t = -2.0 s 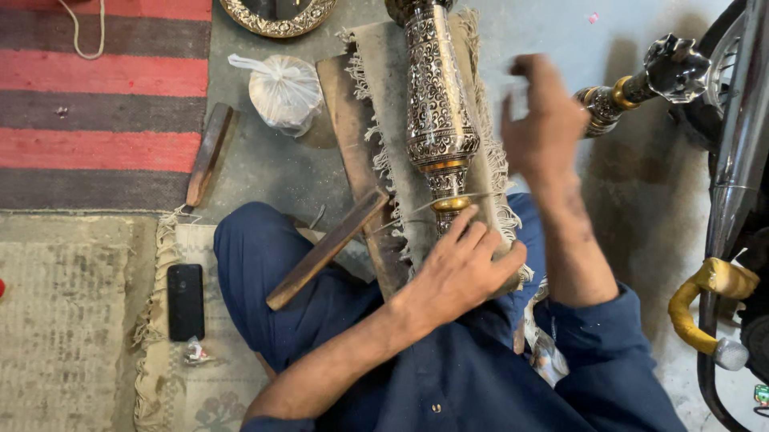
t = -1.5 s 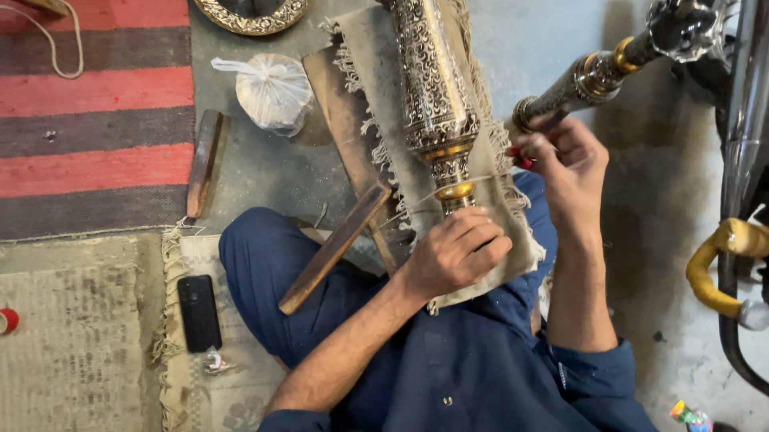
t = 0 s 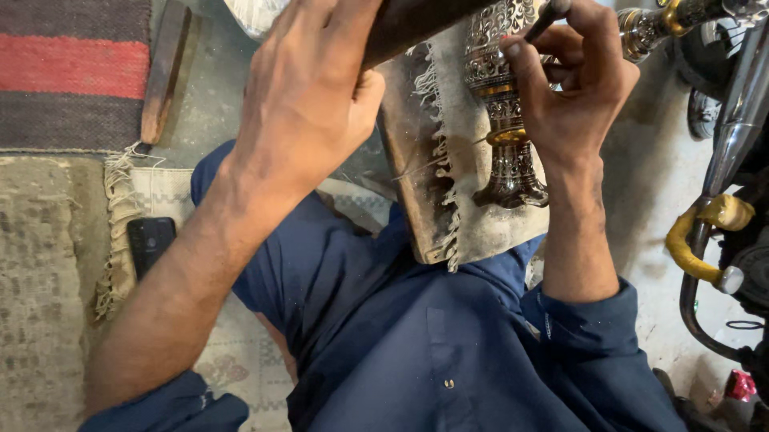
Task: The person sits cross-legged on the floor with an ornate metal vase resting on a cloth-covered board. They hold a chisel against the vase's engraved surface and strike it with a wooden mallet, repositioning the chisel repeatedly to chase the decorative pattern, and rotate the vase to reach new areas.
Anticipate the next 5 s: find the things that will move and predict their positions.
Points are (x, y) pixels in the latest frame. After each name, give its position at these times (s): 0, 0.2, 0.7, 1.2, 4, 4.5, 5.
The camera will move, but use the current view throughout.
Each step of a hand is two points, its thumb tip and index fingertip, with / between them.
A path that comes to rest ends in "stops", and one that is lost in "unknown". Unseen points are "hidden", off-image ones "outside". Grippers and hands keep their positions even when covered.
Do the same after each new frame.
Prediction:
small dark metal chisel: (540, 26) (539, 25) (530, 34) (532, 24) (546, 24) (557, 16) (589, 17)
left hand: (344, 51)/outside (335, 54)/outside (329, 60)/outside (324, 40)/outside unknown
right hand: (514, 36)/(550, 12) (515, 39)/(549, 14) (517, 39)/(543, 15) (520, 46)/(542, 10) (527, 37)/(556, 6) (535, 31)/(570, 2) (560, 27)/outside

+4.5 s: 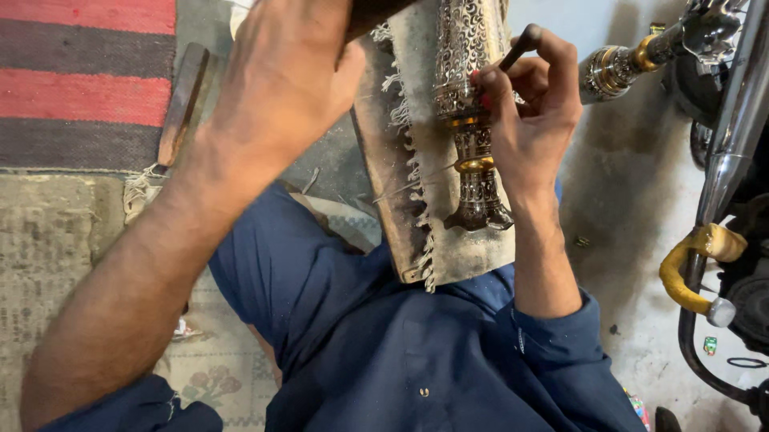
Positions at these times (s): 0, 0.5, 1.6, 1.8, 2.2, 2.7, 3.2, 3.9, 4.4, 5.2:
wooden bar mallet: hidden hidden (396, 14) (392, 13) (368, 14) outside outside outside (430, 1) outside
small dark metal chisel: (512, 56) (543, 57) (509, 64) (508, 66) (506, 67) (510, 67) (501, 64) (503, 73) (495, 72) (492, 75)
right hand: (495, 69)/(521, 45) (517, 66)/(549, 34) (488, 77)/(517, 49) (486, 79)/(516, 50) (492, 81)/(516, 46) (497, 82)/(521, 45) (489, 79)/(515, 46) (487, 87)/(513, 57) (479, 89)/(507, 52) (477, 86)/(501, 50)

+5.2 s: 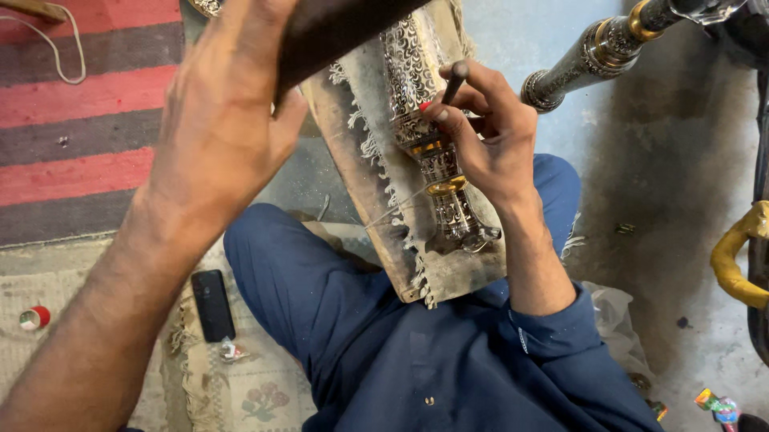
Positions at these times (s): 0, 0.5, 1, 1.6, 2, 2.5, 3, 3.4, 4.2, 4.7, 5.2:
wooden bar mallet: (306, 46) (323, 29) (305, 67) (320, 49) (309, 45) (330, 33) (334, 10) (269, 72) (338, 243) (338, 243) (328, 237)
small dark metal chisel: (449, 92) (456, 81) (469, 80) (455, 89) (450, 93) (450, 90) (459, 80) (463, 71) (525, 92) (491, 83) (435, 95)
left hand: (272, 77)/outside (284, 69)/outside (267, 104)/(303, 10) (306, 83)/outside (283, 65)/outside (277, 69)/outside (291, 57)/outside (249, 99)/(291, 24) (485, 245)/(499, 225) (492, 257)/(500, 241) (343, 249)/(331, 219)
right hand: (437, 105)/(451, 68) (444, 100)/(463, 61) (456, 94)/(469, 56) (440, 106)/(466, 70) (439, 109)/(466, 62) (441, 107)/(457, 66) (444, 99)/(467, 57) (462, 92)/(470, 58) (512, 101)/(533, 66) (477, 102)/(493, 56) (433, 108)/(440, 73)

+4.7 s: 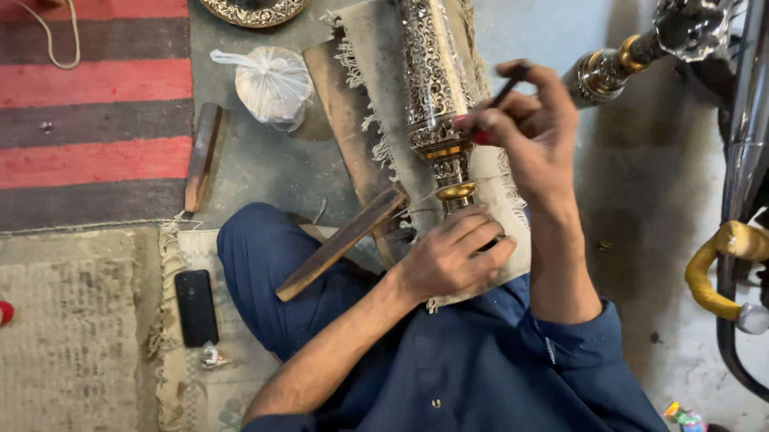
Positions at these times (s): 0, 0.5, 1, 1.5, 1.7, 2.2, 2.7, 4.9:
wooden bar mallet: (341, 244) (332, 237) (305, 124) (308, 117) (312, 116) (300, 113) (308, 92) hidden
small dark metal chisel: (501, 96) (450, 102) (452, 97) (450, 98) (451, 97) (453, 97) (454, 88) (449, 78)
left hand: (495, 261)/(504, 244) (344, 251)/(332, 220) (307, 143)/(306, 67) (290, 137)/(317, 67) (289, 132)/(315, 64) (294, 123)/(301, 52) (295, 106)/(303, 33) unknown
right hand: (487, 113)/(504, 71) (446, 115)/(457, 82) (441, 112)/(458, 76) (438, 110)/(455, 74) (440, 110)/(457, 79) (444, 110)/(457, 77) (449, 104)/(459, 72) (445, 96)/(452, 48)

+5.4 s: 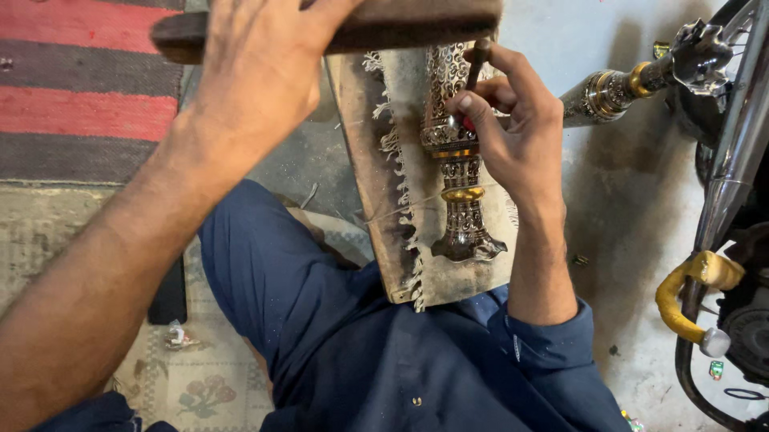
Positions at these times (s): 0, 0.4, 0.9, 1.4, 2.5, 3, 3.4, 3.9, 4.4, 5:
wooden bar mallet: (327, 28) (322, 81) (318, 138) (344, 104) (333, 86) (341, 87) (331, 67) (300, 58) (327, 160) (307, 97)
small dark metal chisel: (472, 77) (473, 72) (469, 89) (472, 87) (467, 93) (465, 94) (465, 92) (456, 81) (450, 80) (445, 82)
right hand: (466, 95)/(478, 50) (466, 93)/(479, 51) (469, 107)/(474, 65) (465, 107)/(479, 70) (459, 112)/(470, 66) (464, 113)/(469, 70) (468, 111)/(466, 72) (462, 105)/(461, 66) (463, 98)/(449, 58) (448, 107)/(437, 64)

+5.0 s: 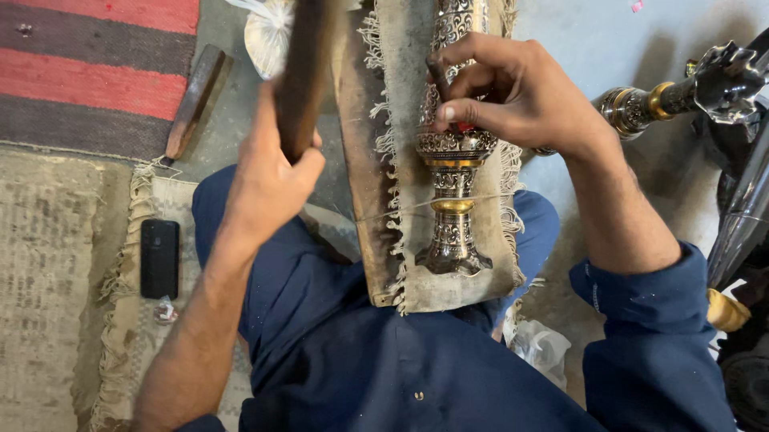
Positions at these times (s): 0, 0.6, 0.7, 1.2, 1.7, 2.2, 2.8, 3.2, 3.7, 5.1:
ornate engraved metal vase: (457, 118) (457, 118) (457, 118) (457, 118) (457, 118) (457, 118) (457, 118) (457, 118) (455, 108) (463, 317)
wooden bar mallet: (300, 90) (320, 100) (329, 103) (304, 91) (327, 96) (319, 78) (267, 229) (335, 282) hidden hidden
small dark metal chisel: (442, 88) (439, 91) (441, 90) (437, 93) (439, 94) (435, 87) (521, 71) (559, 75) hidden hidden
left hand: (316, 146)/(295, 77) (308, 137)/(306, 60) (308, 132)/(308, 59) (307, 123)/(302, 51) (308, 121)/(306, 49) (313, 123)/(303, 44) (286, 238)/(259, 196) (330, 310)/(325, 268) (423, 187)/(412, 187) (411, 156)/(416, 125)
right hand: (443, 113)/(436, 68) (445, 117)/(432, 74) (446, 119)/(433, 79) (448, 120)/(432, 78) (451, 117)/(433, 85) (443, 112)/(430, 73) (504, 74)/(508, 71) (526, 80)/(538, 67) (461, 254)/(469, 226) outside/(503, 430)

